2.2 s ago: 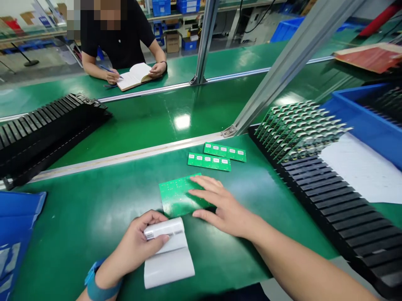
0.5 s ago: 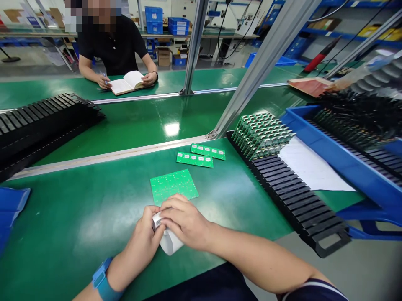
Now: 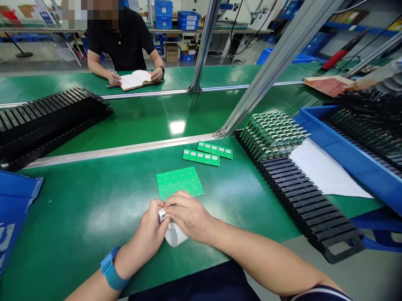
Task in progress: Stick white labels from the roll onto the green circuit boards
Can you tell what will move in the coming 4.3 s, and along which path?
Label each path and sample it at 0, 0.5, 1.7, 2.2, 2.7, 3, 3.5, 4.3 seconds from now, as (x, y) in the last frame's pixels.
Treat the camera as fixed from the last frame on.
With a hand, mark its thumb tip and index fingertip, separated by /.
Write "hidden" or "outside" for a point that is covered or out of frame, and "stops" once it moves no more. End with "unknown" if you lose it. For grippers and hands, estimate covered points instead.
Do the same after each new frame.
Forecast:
white label roll: (171, 228) (171, 226) (176, 219) (179, 219) (180, 219) (180, 219) (178, 218) (168, 220)
small white label: hidden hidden (169, 198) (160, 178) stops
left hand: (167, 215)/(166, 210) (167, 214)/(165, 210) (169, 214)/(166, 210) (171, 218)/(172, 210) (172, 218)/(172, 209) (171, 218)/(172, 210) (170, 213)/(169, 206) (165, 208)/(163, 197)
right hand: (166, 213)/(162, 217) (167, 212)/(162, 216) (170, 194)/(170, 198) (161, 177)/(163, 179) (162, 178)/(163, 179) (162, 178)/(163, 179) (160, 176)/(163, 173) (171, 204)/(165, 197)

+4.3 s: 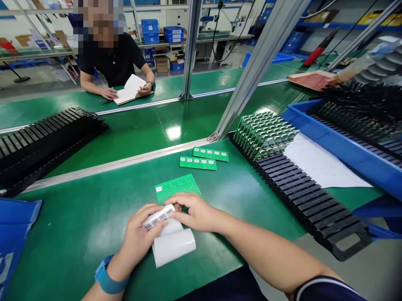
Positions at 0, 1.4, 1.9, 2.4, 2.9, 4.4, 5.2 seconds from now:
small white label: hidden hidden (169, 209) (172, 191) (167, 188) stops
left hand: (165, 220)/(162, 209) (163, 220)/(167, 213) (163, 218)/(166, 211) (165, 219)/(167, 212) (169, 221)/(172, 213) (169, 221)/(172, 213) (166, 218)/(163, 215)
right hand: (170, 215)/(165, 209) (170, 211)/(164, 214) (171, 211)/(165, 214) (172, 191)/(173, 194) (167, 187)/(168, 189) (167, 187)/(166, 180) (164, 215)/(161, 216)

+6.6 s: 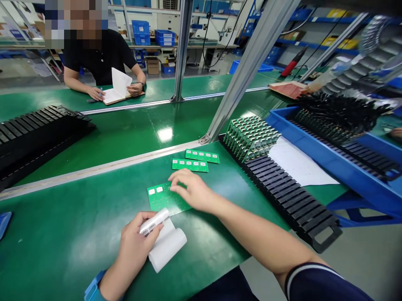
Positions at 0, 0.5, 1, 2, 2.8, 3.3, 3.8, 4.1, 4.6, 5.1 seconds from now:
small white label: hidden hidden hidden hidden hidden hidden hidden hidden (181, 174) (176, 185)
left hand: (159, 224)/(156, 220) (159, 224)/(157, 220) (158, 224)/(157, 220) (158, 225)/(154, 218) (155, 224)/(150, 222) (153, 223)/(147, 219) (156, 224)/(149, 221) (157, 224)/(148, 219) (159, 224)/(154, 220) (161, 222)/(157, 218)
right hand: (170, 190)/(172, 194) (167, 188)/(170, 189) (168, 188)/(170, 189) (162, 201)/(160, 196) (154, 220)/(154, 226) (153, 221)/(152, 224) (153, 223)/(152, 224) (154, 222)/(157, 226) (181, 176)/(183, 180) (179, 184)/(180, 186)

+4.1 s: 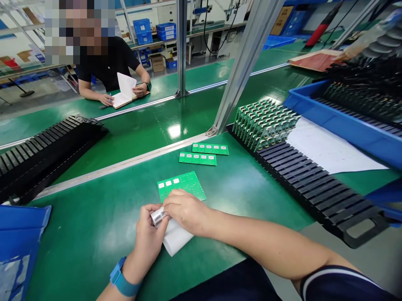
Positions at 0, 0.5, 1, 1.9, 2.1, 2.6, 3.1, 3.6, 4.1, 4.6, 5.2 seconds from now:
white label roll: (171, 230) (175, 225) (175, 221) (175, 221) (175, 221) (175, 222) (171, 236) stops
small white label: hidden (187, 168) (184, 178) stops
left hand: (166, 215)/(158, 210) (168, 215)/(164, 211) (170, 213)/(166, 210) (170, 212)/(165, 210) (170, 212)/(166, 210) (169, 213)/(165, 209) (165, 218)/(156, 202) (167, 219)/(159, 202) stops
right hand: (163, 212)/(166, 216) (187, 169)/(189, 173) (186, 177)/(187, 179) (187, 178)/(187, 181) (188, 179)/(188, 181) (184, 178)/(186, 175) (163, 218)/(157, 220) (160, 218)/(160, 226) (161, 220)/(160, 226) (162, 219)/(158, 222) (162, 219)/(163, 226)

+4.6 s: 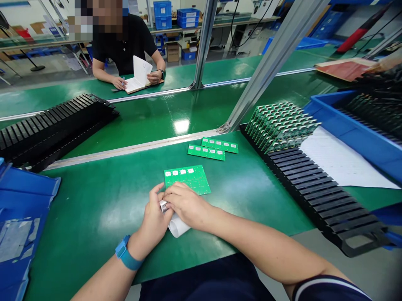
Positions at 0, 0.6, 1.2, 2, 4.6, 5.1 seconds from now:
white label roll: (173, 219) (178, 222) (190, 204) (189, 202) hidden hidden
large green circuit board: (187, 181) (187, 181) (187, 181) (187, 181) (290, 135) (294, 133)
small white label: hidden hidden (204, 159) (199, 169) hidden hidden
left hand: (170, 205)/(164, 186) (174, 206)/(165, 188) (177, 203)/(173, 194) (181, 204)/(180, 193) unknown
right hand: (167, 203)/(163, 206) (167, 203)/(167, 209) (203, 162)/(206, 165) (200, 168)/(202, 170) (279, 130)/(292, 139) (274, 132)/(277, 143)

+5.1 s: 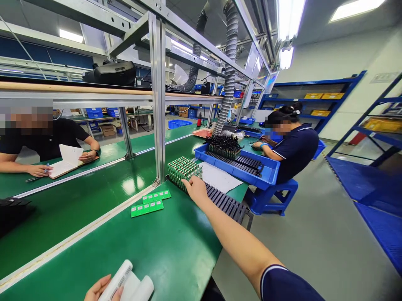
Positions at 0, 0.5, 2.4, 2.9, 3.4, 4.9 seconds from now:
white label roll: hidden (112, 288) hidden (146, 224) stops
right hand: (182, 180)/(187, 186) (121, 242)/(128, 240) unknown

